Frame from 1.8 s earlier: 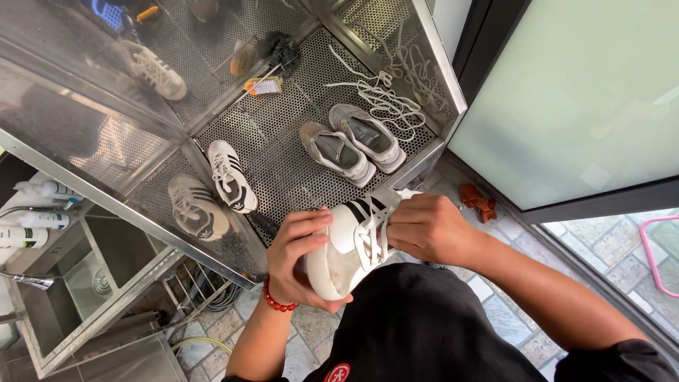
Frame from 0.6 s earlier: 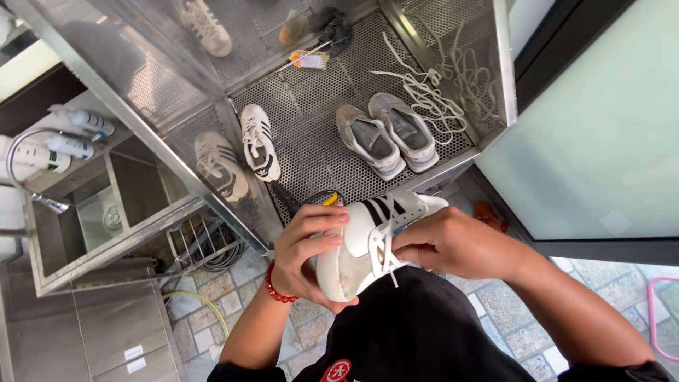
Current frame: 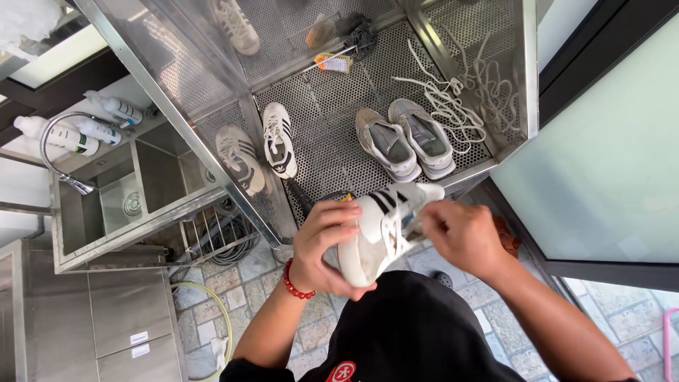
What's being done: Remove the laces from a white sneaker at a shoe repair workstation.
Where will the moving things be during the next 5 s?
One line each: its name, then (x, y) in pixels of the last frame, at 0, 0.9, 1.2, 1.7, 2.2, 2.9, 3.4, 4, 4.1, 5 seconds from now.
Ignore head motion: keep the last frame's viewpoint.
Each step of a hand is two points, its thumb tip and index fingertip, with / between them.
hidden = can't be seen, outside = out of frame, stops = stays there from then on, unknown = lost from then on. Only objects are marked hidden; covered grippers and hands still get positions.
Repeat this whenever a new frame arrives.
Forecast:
white sneaker with black stripes: (380, 230) (376, 253) (373, 251) (356, 246) (362, 253) (355, 248) (375, 248) (359, 245) (357, 246) (364, 276)
white shoelace: (397, 228) (394, 262) (393, 261) (367, 247) (387, 260) (376, 254) (363, 214) (357, 220) (360, 222) (364, 256)
left hand: (377, 284)/(354, 228) (374, 317)/(351, 244) (364, 312)/(347, 239) (317, 293)/(304, 219) (342, 299)/(333, 224) (331, 293)/(322, 219) (325, 227)/(334, 179) (330, 242)/(320, 190) (336, 253)/(318, 195) (348, 291)/(322, 222)
right hand: (424, 224)/(423, 219) (383, 329)/(367, 285) (386, 321)/(370, 276) (415, 259)/(414, 243) (394, 271)/(398, 260) (391, 243)/(389, 224) (379, 211)/(383, 197) (372, 226)/(366, 214) (372, 227)/(368, 216) (383, 261)/(379, 254)

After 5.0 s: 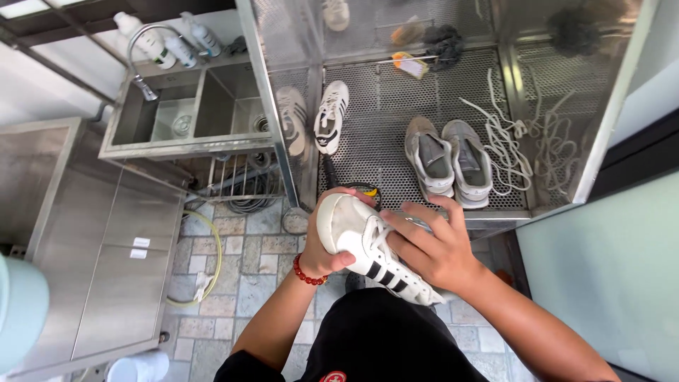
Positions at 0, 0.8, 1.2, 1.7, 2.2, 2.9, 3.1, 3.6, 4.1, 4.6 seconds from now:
white sneaker with black stripes: (371, 248) (371, 249) (386, 255) (382, 232) (402, 215) (390, 186) (386, 187) (377, 197) (372, 212) (372, 209)
white shoelace: (379, 231) (383, 239) (397, 246) (392, 209) (426, 183) (413, 181) (414, 188) (407, 200) (413, 220) (416, 215)
left hand: (353, 254)/(353, 189) (358, 264)/(352, 199) (359, 257)/(364, 191) (358, 195)/(360, 165) (394, 174)/(378, 153) (390, 173)/(363, 142) (389, 181)/(361, 144) (379, 180)/(356, 149) (355, 172)/(341, 146) (360, 171)/(346, 149)
right hand: (393, 243)/(393, 234) (397, 258)/(400, 249) (414, 270)/(422, 268) (417, 221)/(412, 235) (444, 189)/(437, 191) (392, 210)/(420, 216) (394, 214)/(418, 220) (393, 216)/(414, 223) (442, 251)/(434, 254) (439, 230)/(418, 214)

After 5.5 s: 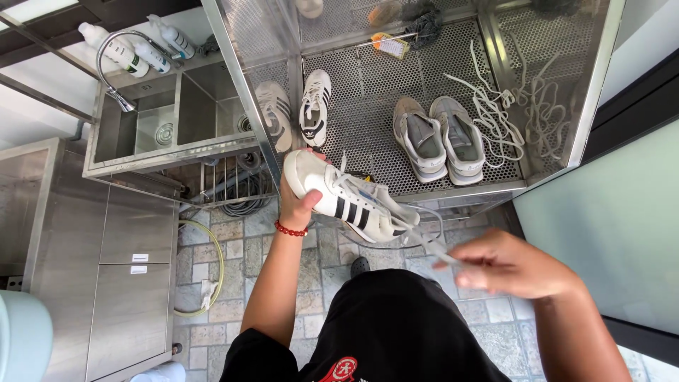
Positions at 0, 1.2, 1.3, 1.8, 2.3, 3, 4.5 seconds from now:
white sneaker with black stripes: (348, 199) (348, 220) (350, 221) (354, 226) (351, 229) (377, 231) (425, 279)
white shoelace: (408, 227) (355, 205) (357, 205) (368, 212) (367, 213) (362, 189) (401, 242)
left hand: (318, 190)/(309, 150) (318, 226)/(319, 159) (318, 227)/(321, 160) (331, 234)/(334, 165) (325, 242)/(330, 167) (319, 191)/(339, 155) (387, 255)/(363, 231)
right hand: (465, 290)/(447, 285) (377, 221)/(369, 204) (378, 221)/(369, 205) (381, 219)/(381, 210) (381, 226)/(376, 209) (396, 215)/(378, 192) (407, 254)/(415, 241)

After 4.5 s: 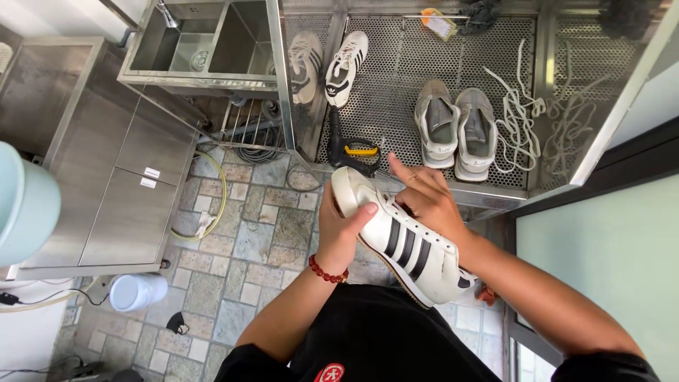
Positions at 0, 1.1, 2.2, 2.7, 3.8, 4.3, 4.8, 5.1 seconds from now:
white sneaker with black stripes: (401, 239) (324, 232) (284, 232) (277, 254) (349, 236) (298, 249) (284, 261) (284, 260)
white shoelace: (390, 202) (351, 235) (357, 202) (339, 208) (326, 187) (312, 245) (301, 265) (306, 268)
left hand: (373, 206)/(358, 183) (279, 180)/(300, 173) (256, 175)/(304, 178) (247, 181)/(304, 177) (293, 191)/(333, 179) (262, 253)/(289, 186) (264, 275)/(284, 202) (272, 278)/(284, 207)
right hand: (392, 214)/(403, 205) (362, 234)/(358, 235) (415, 220)/(416, 218) (377, 219)/(382, 197) (316, 319)/(324, 292) (339, 247)/(345, 223) (310, 269)/(299, 260) (315, 275)/(311, 264)

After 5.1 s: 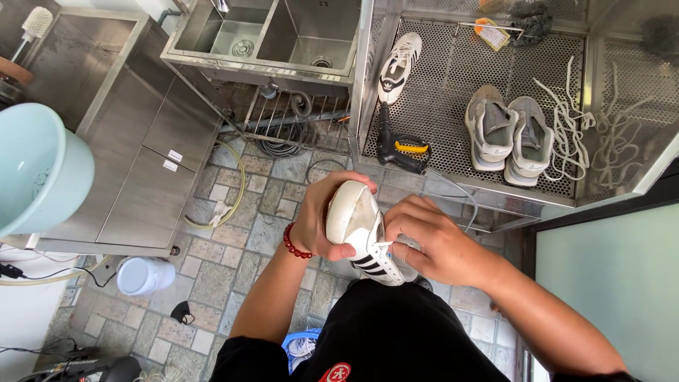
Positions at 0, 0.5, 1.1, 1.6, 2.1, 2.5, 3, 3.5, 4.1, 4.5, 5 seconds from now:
white sneaker with black stripes: (363, 233) (366, 235) (355, 235) (340, 243) (327, 234) (319, 232) (347, 243) (335, 262) (363, 241) (360, 245) (384, 206)
white shoelace: (383, 244) (393, 236) (391, 214) (418, 219) (445, 209) (448, 224) (366, 225) (364, 241) (398, 235) (427, 247) (406, 231)
left hand: (352, 250)/(364, 181) (354, 240)/(363, 176) (339, 213)/(355, 169) (323, 218)/(347, 178) (304, 205)/(328, 170) (304, 206)/(329, 174) (345, 211)/(352, 177) (348, 210)/(359, 196) (348, 255)/(356, 238) (337, 263)/(351, 234) (372, 241)/(351, 209)
right hand: (391, 252)/(391, 239) (402, 238)/(400, 229) (404, 194)/(409, 168) (451, 191)/(469, 179) (536, 179)/(558, 176) (499, 195)/(504, 195) (377, 251)/(369, 227) (363, 258)/(355, 233) (386, 239)/(399, 227) (464, 259)/(460, 253) (408, 223)/(408, 211)

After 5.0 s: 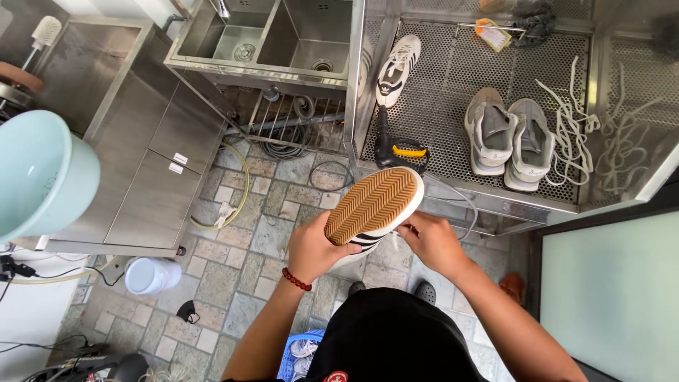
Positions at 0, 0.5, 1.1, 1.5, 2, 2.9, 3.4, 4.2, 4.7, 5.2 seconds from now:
white sneaker with black stripes: (373, 212) (370, 207) (320, 229) (341, 241) (368, 229) (350, 215) (346, 208) (341, 196) (264, 169) (331, 186)
white shoelace: (396, 238) (415, 211) (481, 197) (415, 264) (395, 207) (365, 179) (368, 187) (376, 182) (462, 208) (355, 180)
left hand: (361, 248)/(341, 215) (366, 249)/(337, 219) (318, 247)/(314, 239) (337, 272)/(339, 240) (358, 259)/(370, 208) (328, 230)/(364, 204) (324, 218)/(353, 205) (321, 201)/(339, 187) (251, 177)/(263, 166) (311, 205)/(338, 177)
right hand: (398, 230)/(398, 218) (415, 245)/(415, 214) (625, 219)/(617, 228) (455, 281)/(445, 266) (397, 213)/(396, 198) (367, 185)/(368, 175) (365, 207)/(362, 196) (391, 210)/(393, 203) (601, 237)/(586, 240) (391, 183)/(405, 176)

